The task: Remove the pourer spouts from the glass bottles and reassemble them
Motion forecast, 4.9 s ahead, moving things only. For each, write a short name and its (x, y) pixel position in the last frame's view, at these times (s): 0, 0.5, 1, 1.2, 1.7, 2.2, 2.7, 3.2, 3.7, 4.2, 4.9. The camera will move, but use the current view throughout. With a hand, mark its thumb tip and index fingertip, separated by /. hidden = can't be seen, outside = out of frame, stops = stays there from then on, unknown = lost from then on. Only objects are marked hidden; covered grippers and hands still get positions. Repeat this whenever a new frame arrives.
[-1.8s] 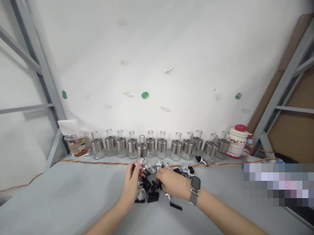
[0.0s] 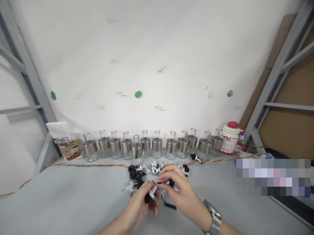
silver pourer spout with black stopper: (151, 195) (150, 196) (149, 198) (145, 190) (144, 184) (144, 183) (150, 192) (155, 193) (155, 193) (156, 193) (154, 198)
black plastic spout flip lever: (170, 206) (170, 206) (170, 206) (170, 206) (167, 196) (165, 189) (167, 182) (160, 192) (159, 193) (159, 191) (157, 195)
left hand: (153, 181)/(158, 189) (155, 182)/(157, 192) (155, 183)/(155, 195) (151, 176)/(149, 191) (146, 173)/(152, 179) (155, 182)/(152, 183) (158, 197)/(157, 191) (156, 198)/(158, 199) (156, 197)/(157, 196) (155, 198)/(156, 199) (156, 204)/(160, 198)
right hand: (163, 183)/(158, 182) (161, 187)/(157, 186) (163, 190)/(155, 187) (168, 177)/(163, 173) (173, 201)/(166, 201) (165, 193)/(164, 191) (168, 177)/(172, 180) (163, 185)/(163, 182) (163, 185)/(161, 182) (161, 194)/(158, 190) (163, 189)/(165, 200)

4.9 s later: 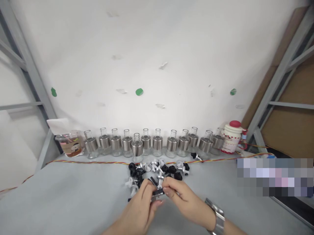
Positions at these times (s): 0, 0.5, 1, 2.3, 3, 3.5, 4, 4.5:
black plastic spout flip lever: (158, 193) (159, 193) (160, 196) (158, 201) (160, 201) (160, 201) (160, 193) (155, 193)
left hand: (156, 201)/(160, 196) (157, 201)/(162, 198) (157, 203)/(162, 199) (154, 207)/(160, 197) (155, 206)/(160, 197) (157, 207)/(161, 197) (153, 196)/(160, 204) (150, 188)/(155, 193)
right hand: (164, 187)/(165, 198) (164, 186)/(167, 197) (163, 188)/(167, 199) (165, 197)/(162, 197) (168, 201)/(164, 200) (169, 196)/(165, 202) (164, 193)/(162, 198) (158, 194)/(163, 209)

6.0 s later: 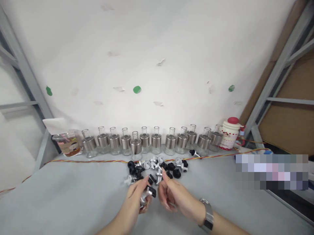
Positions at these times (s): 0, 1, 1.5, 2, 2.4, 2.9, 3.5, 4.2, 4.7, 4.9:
silver pourer spout with black stopper: (147, 195) (160, 177) (186, 159) (187, 158) stops
black plastic spout flip lever: (152, 191) (163, 171) (171, 165) (179, 159) (186, 154) stops
silver pourer spout top: (179, 162) (179, 162) (179, 162) (177, 160) (151, 187) (151, 184) (155, 183) (148, 189) (146, 191) (146, 192)
black ribbed spout stopper: (185, 163) (185, 163) (185, 163) (185, 163) (185, 163) (180, 158) (163, 169) (151, 187) (148, 188) (146, 188)
left hand: (147, 176)/(149, 189) (153, 185)/(156, 176) (154, 186)/(158, 180) (156, 186)/(158, 178) (152, 174)/(158, 179) (153, 173)/(159, 178) (154, 176)/(157, 186) (157, 183)/(158, 184) (150, 176)/(152, 183) (151, 177)/(151, 187)
right hand: (165, 169)/(165, 201) (166, 167)/(168, 178) (185, 158)/(184, 157) (178, 164)/(174, 160) (162, 183)/(159, 176) (176, 161)/(177, 158) (166, 169)/(164, 167) (156, 187)/(151, 183) (156, 189)/(149, 180) (163, 172)/(157, 169)

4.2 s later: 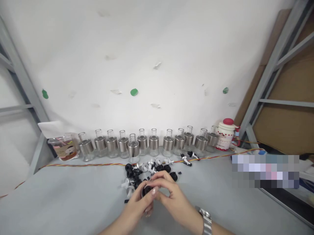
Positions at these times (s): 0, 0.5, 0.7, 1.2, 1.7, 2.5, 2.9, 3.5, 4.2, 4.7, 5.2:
silver pourer spout top: (145, 192) (143, 194) (142, 195) (144, 194) (145, 198) (147, 201) (146, 201) (148, 204) (147, 204) (149, 205) (150, 207)
black ribbed spout stopper: (148, 191) (144, 192) (143, 191) (143, 188) (144, 192) (148, 196) (147, 195) (149, 198) (148, 197) (150, 200) (151, 201)
left hand: (153, 186)/(155, 187) (147, 179)/(149, 186) (149, 180)/(148, 190) (152, 184)/(149, 190) (153, 184)/(150, 194) (149, 181)/(150, 189) (148, 180)/(151, 188) (150, 183)/(152, 193) (147, 180)/(152, 192) (152, 184)/(153, 193) (152, 185)/(153, 193)
right hand: (152, 190)/(148, 186) (153, 192)/(146, 183) (160, 175)/(155, 171) (160, 174)/(155, 173) (158, 174)/(155, 176) (152, 191)/(154, 196) (153, 194)/(153, 197) (153, 196)/(154, 197) (153, 195)/(156, 196) (155, 197)/(156, 198) (154, 202)/(154, 198)

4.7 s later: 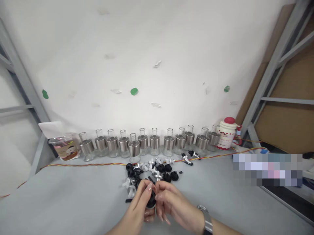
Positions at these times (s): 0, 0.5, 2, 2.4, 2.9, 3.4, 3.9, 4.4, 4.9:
silver pourer spout top: (150, 205) (151, 207) (151, 201) (150, 188) (150, 186) (153, 192) (146, 171) (143, 176) (145, 180)
black ribbed spout stopper: (151, 200) (152, 201) (153, 212) (152, 196) (152, 192) (154, 199) (147, 182) (146, 187) (148, 192)
black ribbed spout stopper: (174, 176) (174, 176) (174, 176) (174, 176) (174, 176) (174, 176) (174, 176) (175, 170) (176, 162)
left hand: (153, 184)/(155, 193) (153, 185)/(154, 192) (148, 206)/(158, 182) (151, 200)/(152, 171) (151, 187)/(157, 177) (153, 187)/(160, 184) (147, 174)/(146, 166) (149, 176)/(150, 175) (153, 180)/(153, 181)
right hand: (156, 197)/(157, 197) (156, 202)/(155, 197) (160, 205)/(163, 206) (160, 197)/(155, 194) (157, 185)/(156, 195) (155, 186)/(155, 201) (178, 170)/(178, 163) (181, 168)/(181, 170) (185, 151)/(185, 155)

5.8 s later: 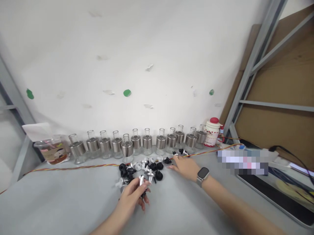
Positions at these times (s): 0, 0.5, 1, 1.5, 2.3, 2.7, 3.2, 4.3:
silver pourer spout top: (142, 181) (144, 185) (149, 196) (149, 200) (129, 186) (136, 180) (137, 184) (144, 192)
black ribbed spout stopper: (143, 193) (145, 196) (149, 207) (149, 212) (129, 194) (140, 191) (138, 196) hidden
small black spout tip cap: (172, 162) (172, 158) (149, 181) (150, 187) hidden hidden hidden hidden
left hand: (149, 182)/(149, 185) (152, 185)/(151, 189) (152, 195)/(155, 195) (150, 184)/(156, 199) (134, 171)/(135, 186) (146, 177)/(145, 178) (149, 181)/(146, 187) (154, 191)/(150, 197)
right hand: (170, 166)/(174, 162) (171, 157)/(173, 163) (149, 176)/(151, 186) (150, 182)/(154, 193) (159, 168)/(158, 168) (160, 177)/(155, 176) (160, 176)/(158, 175) (152, 180)/(153, 190)

